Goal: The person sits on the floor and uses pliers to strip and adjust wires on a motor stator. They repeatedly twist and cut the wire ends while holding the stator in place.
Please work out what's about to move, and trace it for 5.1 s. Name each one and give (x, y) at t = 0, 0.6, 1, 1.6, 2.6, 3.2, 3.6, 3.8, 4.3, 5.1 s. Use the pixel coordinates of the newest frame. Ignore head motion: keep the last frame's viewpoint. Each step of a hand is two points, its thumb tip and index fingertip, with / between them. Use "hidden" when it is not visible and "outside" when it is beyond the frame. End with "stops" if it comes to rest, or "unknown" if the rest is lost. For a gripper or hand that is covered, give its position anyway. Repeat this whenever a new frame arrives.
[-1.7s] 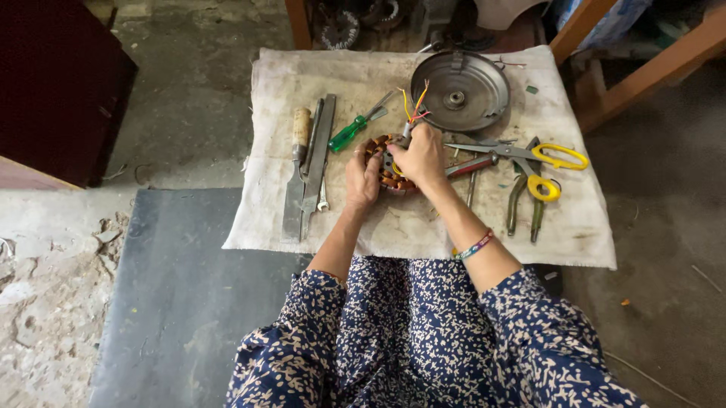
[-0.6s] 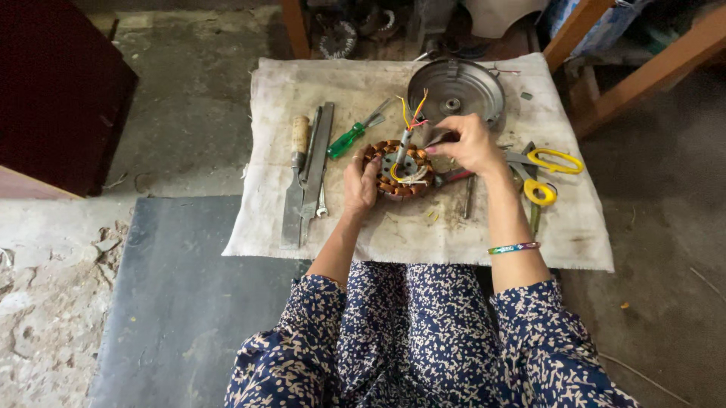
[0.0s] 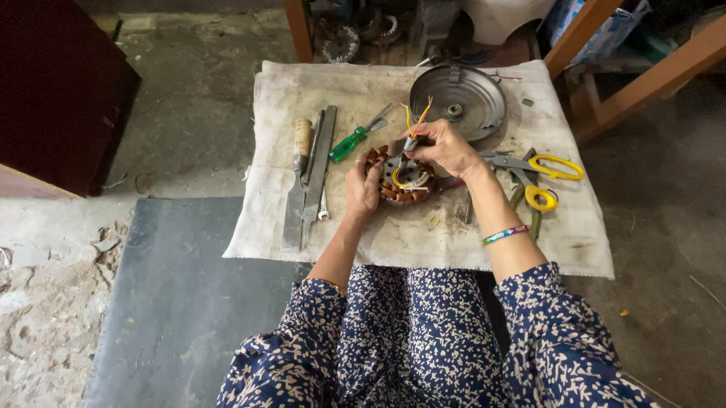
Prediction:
small dark sandpaper piece: (408, 146) (407, 143) (405, 142) (408, 149) (426, 142) (409, 145) (410, 147) (411, 144) (410, 146) (407, 151)
right hand: (409, 157)/(400, 143) (393, 147)/(404, 143) (394, 150)/(397, 137) (401, 162)/(397, 151) (418, 154)/(416, 137) (411, 154)/(407, 139) (399, 143)/(414, 138) (395, 152)/(394, 142) (400, 148)/(415, 138) (397, 150)/(409, 147)

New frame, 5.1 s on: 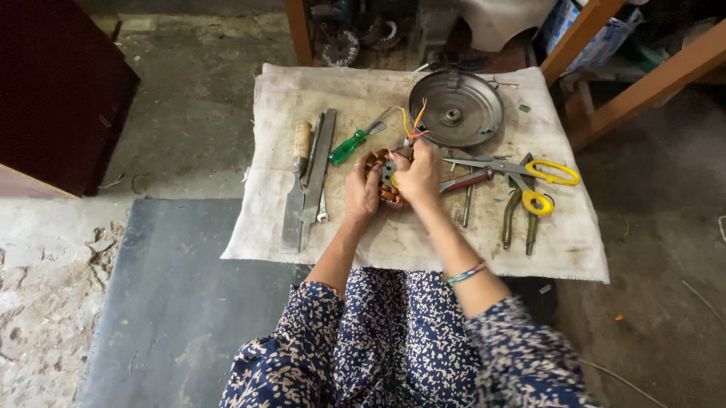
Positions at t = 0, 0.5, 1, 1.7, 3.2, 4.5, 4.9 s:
small dark sandpaper piece: (405, 153) (406, 160) (411, 162) (410, 160) (420, 159) (403, 158) (408, 158)
right hand: (395, 152)/(407, 149) (397, 160)/(411, 155) (401, 176)/(399, 161) (398, 176)/(398, 164) (410, 170)/(410, 153) (393, 156)/(408, 160) (395, 172)/(398, 156)

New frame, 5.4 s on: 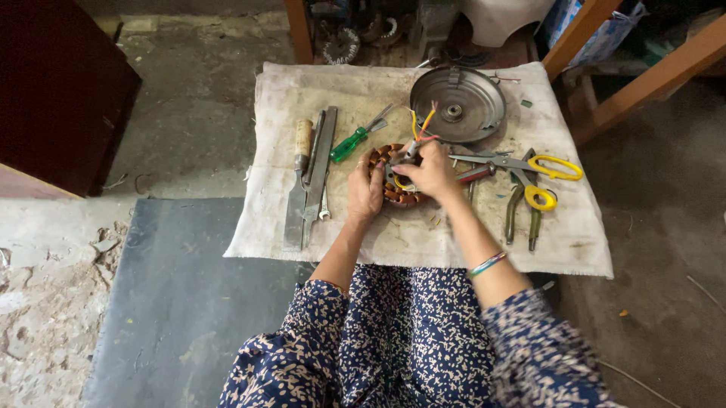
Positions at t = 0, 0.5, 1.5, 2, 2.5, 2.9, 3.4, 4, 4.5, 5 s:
small dark sandpaper piece: (406, 162) (406, 161) (419, 148) (414, 147) (419, 152) (419, 153) (414, 158) (422, 147) (420, 146) (420, 155)
left hand: (379, 164)/(373, 150) (379, 165)/(373, 150) (381, 164)/(375, 149) (362, 160)/(365, 167) (379, 155)/(373, 164) (383, 164)/(364, 165) (385, 170)/(371, 157) stops
right hand: (394, 170)/(401, 155) (391, 161)/(408, 166) (402, 149)/(414, 141) (396, 151)/(404, 142) (401, 158)/(413, 151) (401, 160)/(411, 154) (397, 160)/(410, 155) (403, 149)/(414, 141) (402, 152)/(410, 140) (398, 157)/(407, 151)

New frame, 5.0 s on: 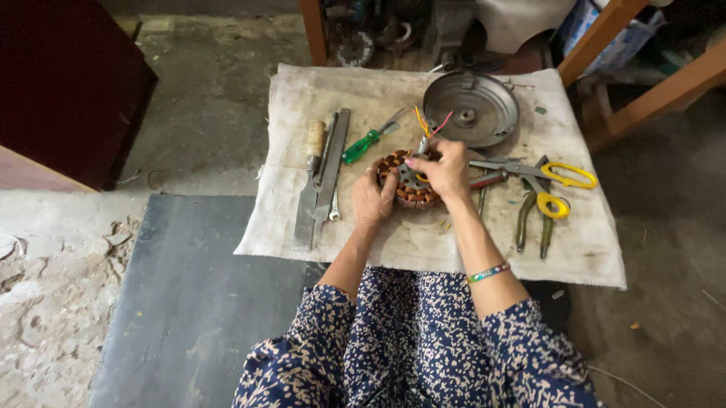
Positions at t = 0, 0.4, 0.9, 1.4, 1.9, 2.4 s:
left hand: (393, 169)/(380, 158) (390, 168)/(380, 162) (369, 158)/(368, 160) (392, 168)/(377, 157) (396, 172)/(382, 154) (395, 175)/(382, 159)
right hand: (406, 158)/(415, 152) (402, 159)/(412, 156) (428, 190)/(413, 177) (414, 163)/(420, 154) (408, 159)/(421, 153) (414, 152)/(424, 148)

